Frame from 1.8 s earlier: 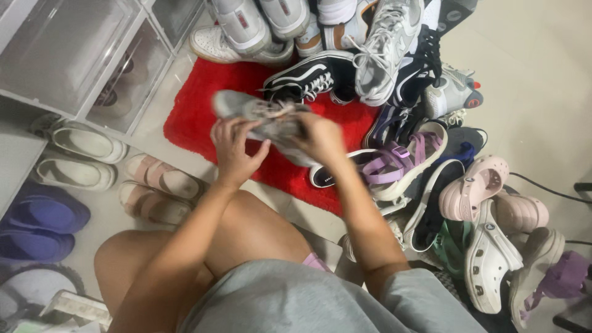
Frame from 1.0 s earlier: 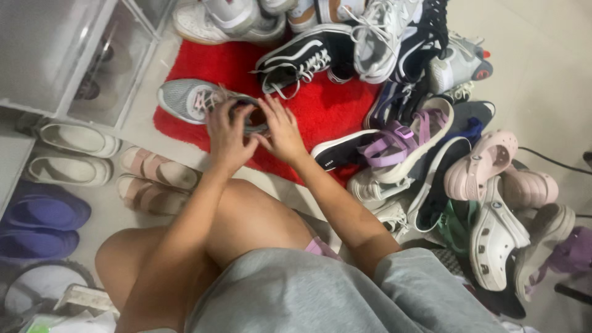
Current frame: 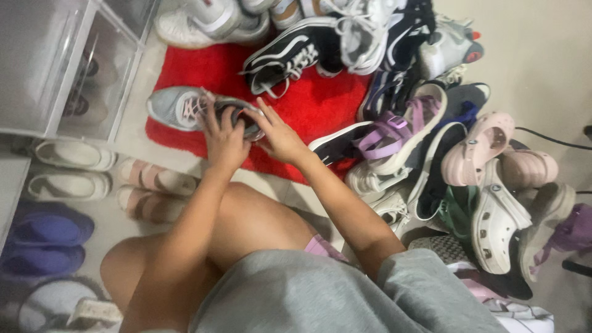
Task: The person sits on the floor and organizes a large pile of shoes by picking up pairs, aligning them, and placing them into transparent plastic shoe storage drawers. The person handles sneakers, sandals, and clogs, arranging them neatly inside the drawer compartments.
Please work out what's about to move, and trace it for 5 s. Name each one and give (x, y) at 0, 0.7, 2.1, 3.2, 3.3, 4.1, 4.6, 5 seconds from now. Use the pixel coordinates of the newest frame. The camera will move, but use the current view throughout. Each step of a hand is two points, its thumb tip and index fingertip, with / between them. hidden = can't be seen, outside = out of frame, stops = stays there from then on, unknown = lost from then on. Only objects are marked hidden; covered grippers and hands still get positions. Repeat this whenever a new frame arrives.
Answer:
grey knit sneaker with orange accents: (449, 48) (462, 50) outside (110, 175) (105, 181) (147, 180) (145, 184) (135, 199)
clear plastic shoe box door: (35, 60) (35, 60) (35, 60) (35, 60) (35, 60) (35, 60) outside (32, 160)
left hand: (247, 142)/(242, 123) (346, 131)/(358, 117) (314, 115)/(317, 94) (183, 185)/(160, 171) (183, 186)/(158, 172) (193, 184)/(174, 179) (187, 191)/(175, 180) (153, 199)/(134, 185)
right hand: (259, 143)/(247, 109) (428, 63)/(448, 51) (445, 77)/(459, 81) (177, 183)/(166, 166) (174, 184)/(162, 167) outside/(2, 32) (13, 40)/(14, 44) (136, 88)/(137, 87)

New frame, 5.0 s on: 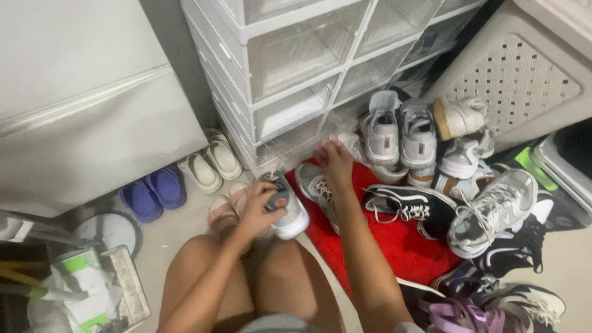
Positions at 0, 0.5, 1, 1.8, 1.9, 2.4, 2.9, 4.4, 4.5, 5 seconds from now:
grey knit sneaker with orange accents: (317, 192) (326, 192) (335, 197) (369, 152) (346, 134) (321, 108) (315, 97) (306, 91) stops
grey knit sneaker with orange accents: (282, 203) (250, 209) (288, 203) (289, 197) (288, 196) (284, 191) (292, 164) (283, 111) (284, 109) (275, 108)
left hand: (284, 212)/(279, 195) (243, 209)/(241, 197) (272, 206)/(271, 193) (273, 205)/(269, 193) (273, 206)/(270, 193) (272, 202)/(269, 192) (292, 191)/(293, 176) (296, 128)/(299, 110) (292, 133)/(292, 114) (281, 139)/(266, 118)
right hand: (326, 146)/(327, 146) (339, 196)/(346, 181) (351, 230)/(360, 215) (399, 178)/(406, 173) (374, 157)/(381, 156) (328, 112)/(344, 109) (306, 113)/(338, 83) (289, 135)/(306, 107) (287, 126)/(303, 99) (268, 123)/(291, 92)

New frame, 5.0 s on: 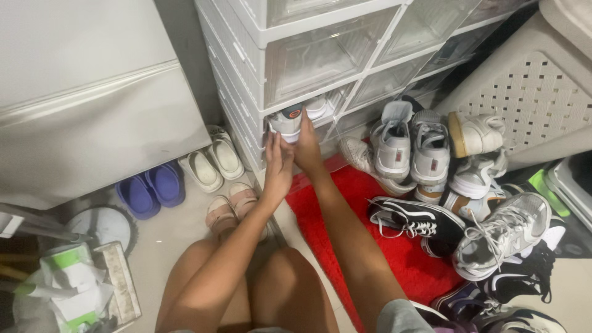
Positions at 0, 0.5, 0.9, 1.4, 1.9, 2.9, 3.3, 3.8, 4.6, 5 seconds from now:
clear plastic shoe box door: (312, 155) (312, 155) (312, 155) (312, 155) (308, 162) (301, 110) stops
clear plastic shoe box door: (327, 57) (327, 57) (327, 57) (327, 57) (327, 57) (327, 57) (327, 57) (321, 42) (311, 140) (326, 137)
left hand: (291, 153)/(278, 131) (300, 165)/(301, 137) (297, 156)/(294, 131) (299, 155)/(293, 128) (298, 196)/(306, 182) (276, 108)/(248, 89) (272, 109)/(247, 91) (291, 97)/(250, 64) (293, 141)/(275, 126) (315, 208)/(309, 181)
right hand: (279, 136)/(304, 107) (303, 129)/(303, 113) (298, 134)/(301, 116) (309, 149)/(314, 131) (337, 163)/(364, 157) (287, 105)/(351, 79) (286, 106)/(346, 77) (324, 40)/outside (346, 139)/(352, 133) (369, 160)/(378, 146)

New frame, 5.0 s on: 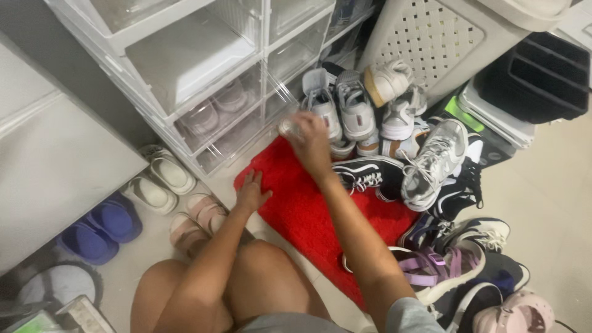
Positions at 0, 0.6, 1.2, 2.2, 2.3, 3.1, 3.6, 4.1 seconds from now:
light grey Nike basketball shoe: (355, 107) (357, 100) (357, 101) (364, 90) (342, 95) (225, 63) (195, 36) (194, 16)
left hand: (270, 192)/(257, 169) (269, 213)/(266, 182) (272, 210)/(268, 179) (274, 210)/(268, 177) (274, 211)/(268, 177) (189, 98)/(178, 82) (142, 65)/(136, 36) (142, 68)/(132, 41)
right hand: (291, 134)/(293, 119) (346, 125)/(362, 100) (356, 115)/(370, 95) (386, 125)/(410, 111) (375, 129)/(399, 109) (247, 83)/(276, 56) (199, 43)/outside (189, 41)/outside

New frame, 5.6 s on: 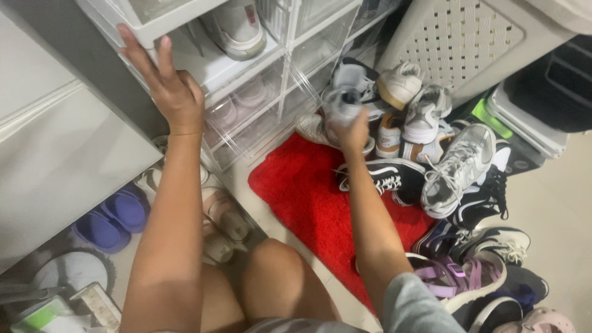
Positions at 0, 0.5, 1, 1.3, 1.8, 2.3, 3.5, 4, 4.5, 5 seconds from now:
light grey Nike basketball shoe: (342, 106) (371, 104) (260, 94) (248, 91) (235, 106) (222, 69) (193, 62) (199, 63) stops
clear plastic shoe box door: (268, 118) (268, 118) (268, 118) (268, 118) (268, 118) (268, 118) (268, 118) (268, 118) (259, 119) (241, 97)
left hand: (170, 75)/(167, 40) (170, 73)/(165, 44) (179, 71)/(163, 42) (196, 77)/(168, 45) (242, 79)/(225, 43) (212, 48)/(190, 22) (203, 91)/(160, 68) (206, 95)/(168, 71) (229, 126)/(174, 94) (231, 106)/(159, 70)
right hand: (330, 121)/(360, 104) (380, 132)/(419, 112) (304, 119)/(324, 81) (281, 123)/(306, 87) (244, 128)/(268, 84) (218, 89)/(248, 37) (201, 96)/(222, 46) (280, 77)/(284, 61) (293, 88)/(313, 67) (282, 65)/(321, 42)

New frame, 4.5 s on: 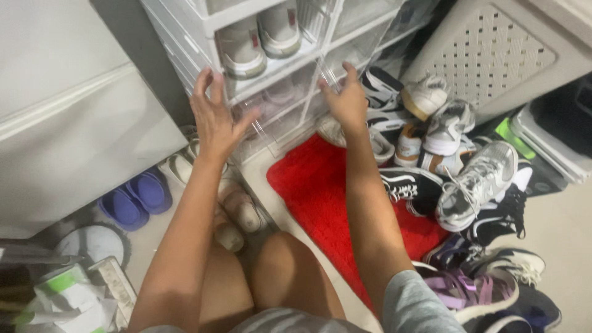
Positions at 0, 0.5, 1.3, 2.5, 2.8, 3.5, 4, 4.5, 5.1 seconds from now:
silver and white running shoe: (476, 185) (476, 185) (476, 185) (488, 186) (493, 186) (341, 173) (332, 178) (330, 180) (335, 177)
silver and white running shoe: (449, 128) (449, 128) (449, 128) (449, 128) (449, 128) (449, 128) (454, 124) (451, 126) (419, 126)
clear plastic shoe box door: (289, 109) (278, 83) (261, 49) (242, 60) stops
left hand: (262, 111)/(218, 74) (267, 91)/(207, 50) (244, 67)/(207, 49) (399, 198)/(386, 194) (383, 199)/(380, 192) (326, 219)/(331, 199) (330, 221)/(328, 205) (326, 223)/(326, 208) (334, 208)/(330, 183)
right hand: (324, 83)/(345, 64) (319, 57)/(358, 40) (286, 65)/(315, 28) (446, 220)/(446, 216) (450, 221)/(455, 214) (334, 219)/(335, 210) (423, 141)/(453, 117) (427, 142)/(451, 123) (392, 175)/(418, 176)

